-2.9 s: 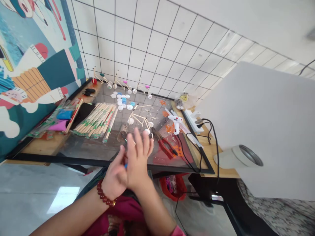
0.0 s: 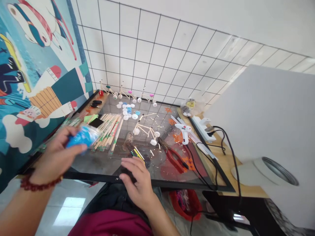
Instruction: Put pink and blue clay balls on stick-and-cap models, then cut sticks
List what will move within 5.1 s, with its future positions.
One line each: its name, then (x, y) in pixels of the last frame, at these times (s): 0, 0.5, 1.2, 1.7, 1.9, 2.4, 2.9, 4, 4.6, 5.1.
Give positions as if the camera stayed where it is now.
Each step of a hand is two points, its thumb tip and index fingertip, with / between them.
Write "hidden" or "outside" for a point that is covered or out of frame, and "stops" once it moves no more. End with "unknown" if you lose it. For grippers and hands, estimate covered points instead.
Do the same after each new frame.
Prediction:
bag of blue clay: (83, 138) (122, 173) (138, 158) (136, 166) (135, 167) (128, 167) (126, 171) (133, 177) (133, 179) (132, 185)
left hand: (89, 145)/(76, 137) (121, 173)/(120, 164) (126, 159)/(124, 159) (130, 176)/(130, 177) (130, 173)/(130, 175) (130, 176)/(128, 182) (128, 179)/(128, 187) (128, 184)/(121, 200) (135, 190)/(133, 164) (133, 182)/(137, 182)
right hand: (122, 175)/(120, 165) (132, 176)/(130, 181) (140, 162)/(142, 166) (130, 181)/(128, 183) (135, 178)/(137, 173) (128, 182)/(131, 180) (136, 180)/(133, 184) (142, 181)/(139, 186) (140, 179)/(140, 183) (137, 181)/(138, 186)

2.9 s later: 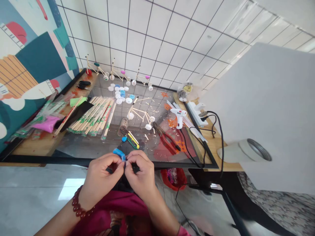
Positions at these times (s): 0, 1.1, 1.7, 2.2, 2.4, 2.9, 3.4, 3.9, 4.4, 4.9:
bag of blue clay: (119, 155) (126, 160) (126, 162) (125, 167) (123, 163) (131, 164) (127, 166) (130, 165) (130, 165) (144, 155)
strip of blue clay: hidden hidden hidden hidden hidden hidden hidden hidden (123, 161) (118, 146)
left hand: (122, 162)/(121, 169) (121, 167)/(114, 182) (128, 172)/(127, 148) (127, 165)/(130, 165) (125, 162)/(128, 162) (129, 170)/(129, 150) (130, 166)/(128, 168) (125, 165)/(130, 159) (125, 161)/(126, 165) (117, 146)/(117, 138)
right hand: (129, 163)/(126, 167) (136, 163)/(132, 168) (133, 162)/(134, 165) (131, 164)/(132, 168) (124, 176)/(131, 159) (132, 162)/(127, 154) (129, 164)/(124, 160) (134, 163)/(127, 160) (132, 164)/(127, 165) (142, 155)/(141, 154)

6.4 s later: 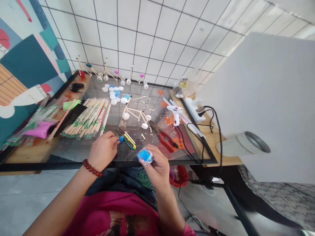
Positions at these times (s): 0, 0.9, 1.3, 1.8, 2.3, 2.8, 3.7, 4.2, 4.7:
small blue clay ball: (121, 139) (106, 141) stops
bag of blue clay: (145, 156) (122, 156) (124, 152) (124, 154) (127, 153) (121, 170) (125, 165) (124, 166) (46, 133)
left hand: (117, 141)/(118, 143) (121, 159)/(123, 151) (122, 159)/(123, 155) (119, 158)/(120, 156) (116, 156)/(115, 161) (121, 160)/(121, 160) (125, 158)/(125, 158) (124, 157)/(122, 160) (43, 123)/(46, 120)
right hand: (140, 158)/(140, 157) (126, 161)/(131, 153) (130, 158)/(127, 161) (131, 159)/(129, 162) (121, 168)/(115, 170) (129, 159)/(129, 159) (131, 156)/(132, 160) (128, 157)/(127, 162) (130, 152)/(129, 149)

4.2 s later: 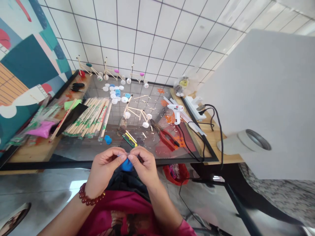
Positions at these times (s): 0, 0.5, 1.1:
bag of blue clay: (127, 164) (49, 132) (41, 117)
left hand: (126, 155)/(124, 158) (46, 122)/(49, 120) (110, 142)/(111, 139)
right hand: (130, 155)/(130, 161) (132, 151)/(131, 148) (128, 149)/(124, 150)

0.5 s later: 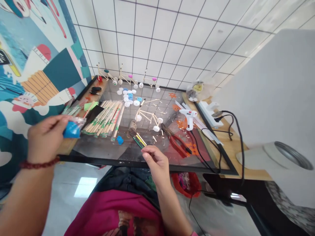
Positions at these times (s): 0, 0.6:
bag of blue clay: (72, 129) (68, 116)
left hand: (71, 120)/(73, 118) (122, 142)/(122, 140)
right hand: (143, 153)/(142, 150) (139, 150)/(135, 152)

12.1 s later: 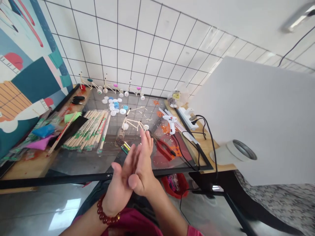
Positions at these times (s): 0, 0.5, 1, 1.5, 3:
small blue clay ball: hidden hidden (124, 177) (126, 174) (126, 169)
right hand: (121, 201)/(139, 143) (118, 198)/(137, 143) (119, 183)/(137, 137) (125, 173)/(141, 137) (125, 173)/(125, 166)

